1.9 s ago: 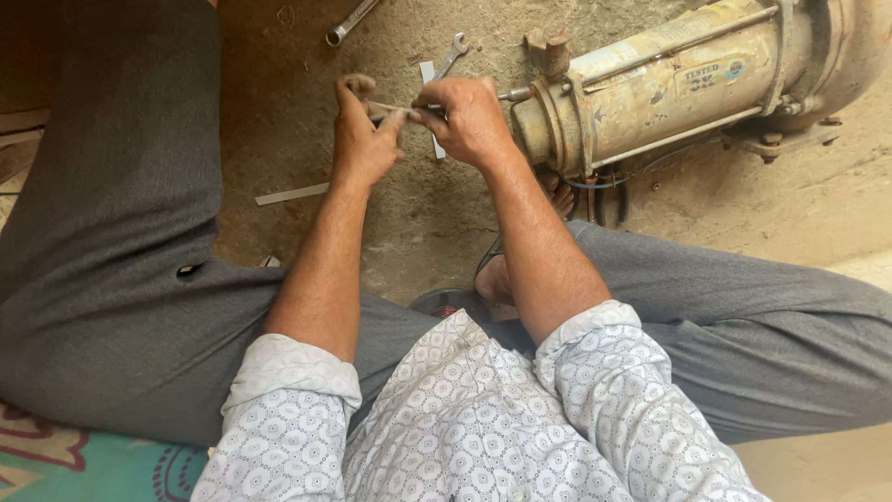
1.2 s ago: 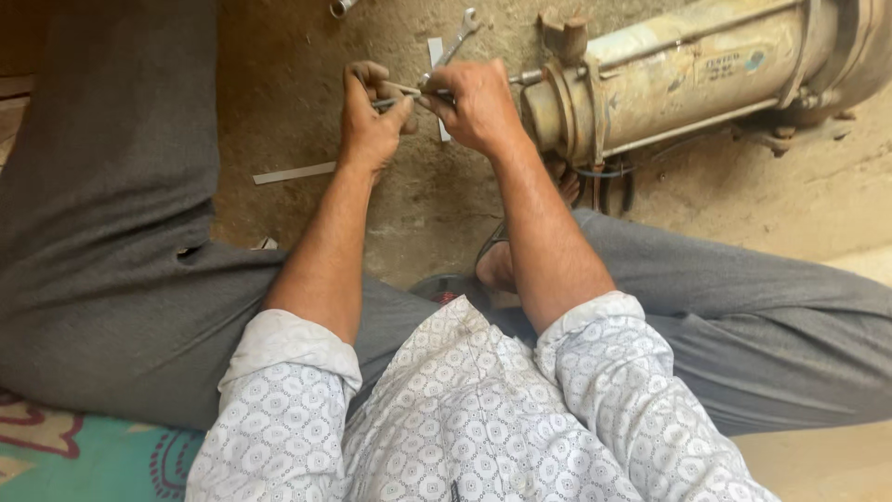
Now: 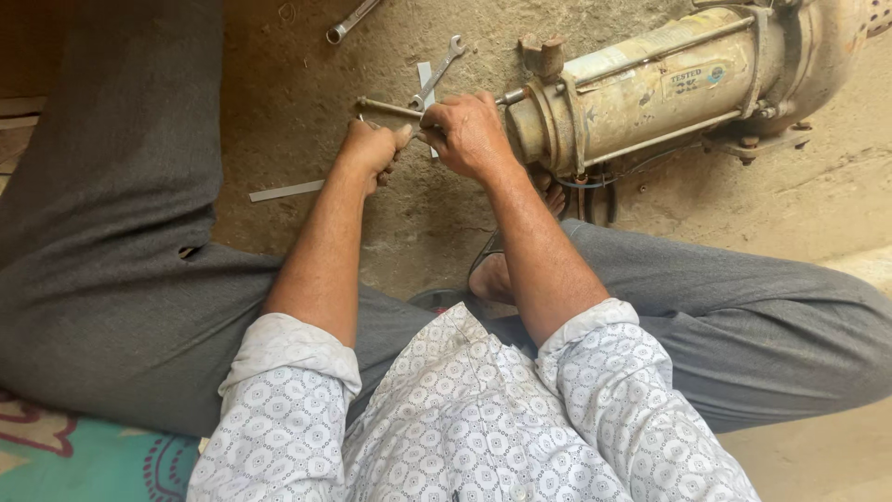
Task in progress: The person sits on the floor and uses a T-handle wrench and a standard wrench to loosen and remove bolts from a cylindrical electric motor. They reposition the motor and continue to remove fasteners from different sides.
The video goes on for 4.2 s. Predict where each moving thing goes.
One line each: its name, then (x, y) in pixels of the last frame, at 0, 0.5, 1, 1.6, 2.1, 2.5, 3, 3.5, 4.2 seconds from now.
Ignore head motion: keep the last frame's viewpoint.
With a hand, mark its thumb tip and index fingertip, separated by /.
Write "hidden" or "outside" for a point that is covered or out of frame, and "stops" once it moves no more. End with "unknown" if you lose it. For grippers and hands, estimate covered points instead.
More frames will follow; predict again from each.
cylindrical electric pump motor: (686, 81) (686, 81) (686, 81) (683, 83) (676, 77) (634, 133) (601, 151) (618, 138) (717, 5)
T-handle socket wrench: (429, 119) (355, 65) (391, 98) (377, 94) (375, 90) (375, 87) (360, 75) stops
left hand: (416, 120)/(391, 118) (307, 36)/(330, 54) (434, 171)/(409, 120) (419, 165)/(394, 119) (420, 156)/(391, 116) (438, 153)/(417, 124) (484, 168)/(451, 140) (506, 143)/(468, 147) (493, 70)/(473, 71)
right hand: (416, 132)/(421, 128) (775, 7)/(784, 3) (858, 103)/(813, 114) (844, 97)/(784, 64) (827, 102)/(778, 80) (769, 223)/(736, 205) (727, 282)/(691, 260) (792, 223)/(734, 207) outside/(874, 67)

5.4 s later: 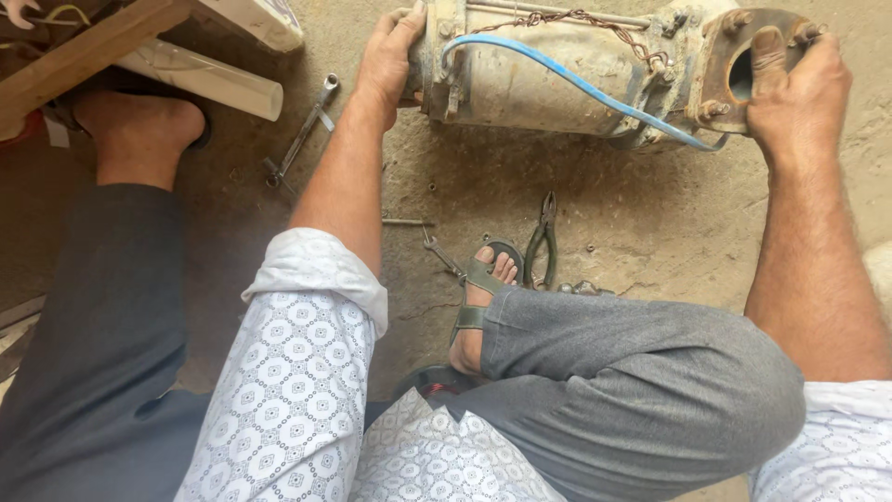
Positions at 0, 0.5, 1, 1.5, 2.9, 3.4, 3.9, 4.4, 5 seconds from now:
cylindrical electric pump motor: (599, 67) (603, 87) (600, 77) (578, 103) stops
silver open-ended wrench: (361, 186) (361, 186) (361, 186) (363, 177) (470, 202) (469, 197) (468, 198) (477, 198) (461, 207)
left hand: outside (417, 108)/(413, 97) (334, 173)/(324, 165) (355, 217)/(343, 199) (446, 200)/(434, 177) (457, 204)/(450, 176) (458, 211)/(451, 180) (457, 213)/(445, 178) (459, 235)/(461, 238)
right hand: (762, 40)/(789, 51) (759, 18)/outside (696, 32)/(718, 6) (586, 147)/(583, 75) (456, 209)/(465, 215) (458, 203)/(459, 198) (451, 210)/(459, 206) (467, 214)/(477, 209) (446, 217)/(448, 221)

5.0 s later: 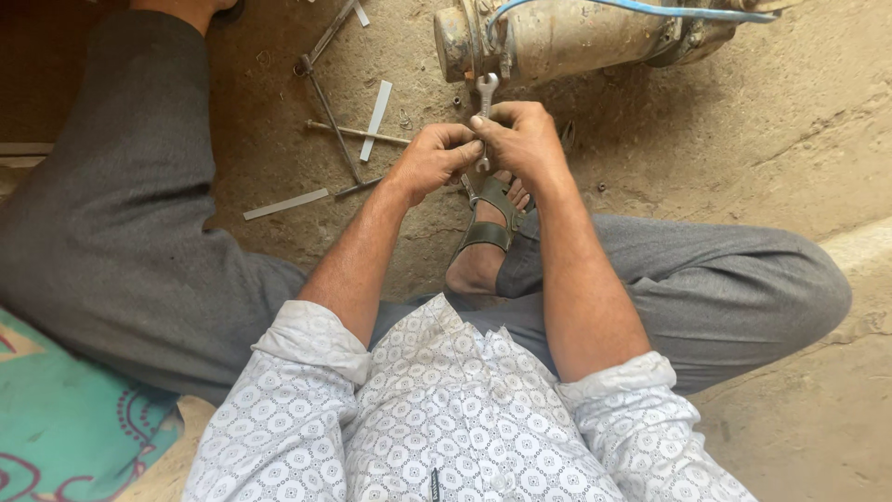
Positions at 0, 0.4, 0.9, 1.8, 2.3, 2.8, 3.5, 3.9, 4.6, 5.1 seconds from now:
silver open-ended wrench: (485, 121) (475, 114) (476, 95) (497, 113) (489, 110) (487, 109) (486, 107) (490, 106) (511, 98) (497, 107)
left hand: (480, 147)/(482, 154) (450, 173)/(444, 171) (443, 120)/(437, 119) (484, 89)/(492, 86) (463, 107)/(473, 94) (464, 117)/(474, 111) (467, 106)/(473, 104) (469, 77)/(485, 91) (497, 47)/(507, 89) (476, 70)/(496, 92)
right hand: (473, 119)/(473, 127) (462, 114)/(467, 116) (468, 93)/(471, 108) (484, 110)/(494, 126) (472, 95)/(477, 106) (470, 96)/(473, 113) (468, 87)/(477, 108) (493, 92)/(478, 132) (494, 98)/(497, 129) (489, 116)/(505, 131)

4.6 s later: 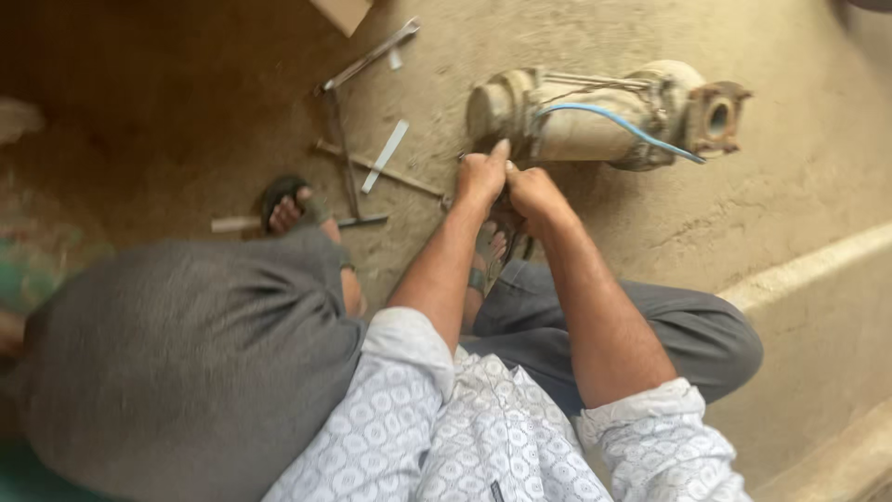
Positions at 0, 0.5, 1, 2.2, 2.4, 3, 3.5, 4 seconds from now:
silver open-ended wrench: (510, 167) (503, 174) (487, 180) (487, 175) (490, 176) (505, 168) (490, 183) (488, 174)
left hand: (514, 127)/(507, 159) (492, 139)/(503, 160) (488, 149)/(494, 163) (485, 154)/(480, 161) (484, 152)/(484, 163) (481, 157)/(490, 163) (486, 161)/(489, 171) (486, 160)/(486, 161)
right hand: (500, 165)/(494, 190) (500, 181)/(506, 195) (480, 191)/(483, 203) (473, 188)/(479, 194) (480, 193)/(488, 202) (507, 176)/(510, 176) (483, 197)/(490, 202) (475, 187)/(483, 192)

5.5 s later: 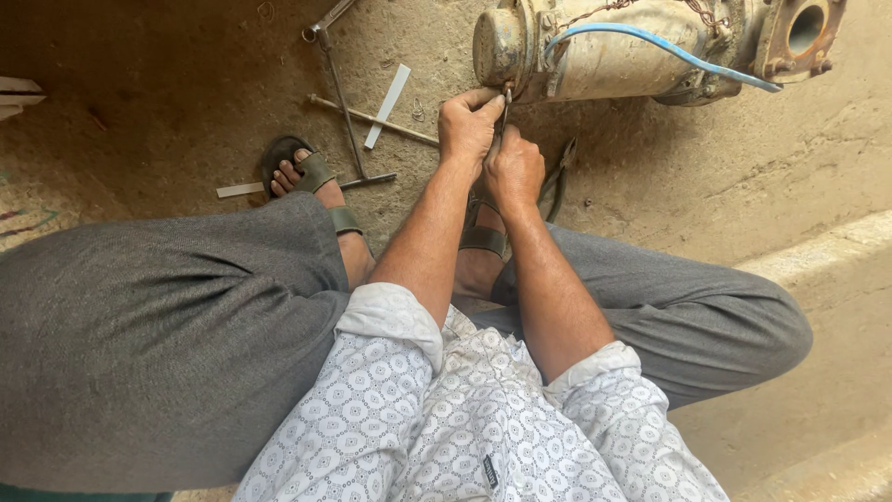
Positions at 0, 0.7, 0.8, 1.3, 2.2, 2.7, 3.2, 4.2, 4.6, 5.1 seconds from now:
silver open-ended wrench: (505, 120) (527, 110) (515, 129) (514, 125) (536, 88) (546, 142) (532, 141) (515, 122) (511, 121) (531, 66)
left hand: (502, 95)/(503, 91) (499, 80)/(508, 89) (501, 85)/(506, 93) (508, 95)/(508, 93) (510, 77)/(507, 90) (504, 77)/(503, 95) (504, 81)/(501, 89) (503, 86)/(504, 86) (504, 96)/(499, 90) (503, 87)/(515, 85)
right hand: (496, 130)/(503, 138) (530, 106)/(531, 101) (518, 135)/(521, 130) (507, 138)/(515, 145) (545, 85)/(545, 79) (555, 146)/(554, 136) (539, 145)/(535, 137) (511, 136)/(516, 134) (505, 137)/(513, 143) (542, 67)/(550, 65)

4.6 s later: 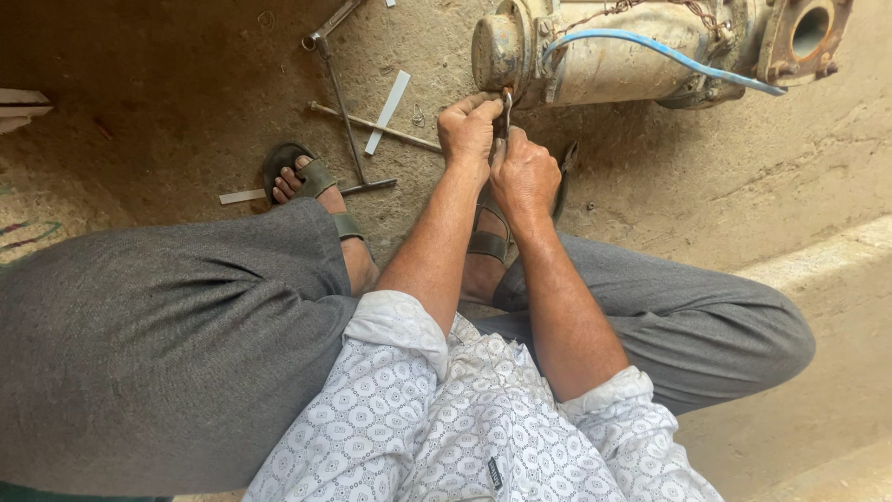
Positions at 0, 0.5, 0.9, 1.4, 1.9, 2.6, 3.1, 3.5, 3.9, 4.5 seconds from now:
silver open-ended wrench: (506, 124) (523, 69) (512, 126) (507, 124) (518, 107) (512, 126) (511, 123) (519, 128) (511, 95) (496, 161)
right hand: (500, 140)/(508, 147) (534, 70)/(543, 68) (508, 142)/(517, 146) (499, 137)/(511, 144) (521, 114)/(530, 119) (507, 143)/(517, 152) (510, 136)/(519, 144) (517, 137)/(523, 128) (515, 100)/(518, 105) (505, 165)/(510, 162)

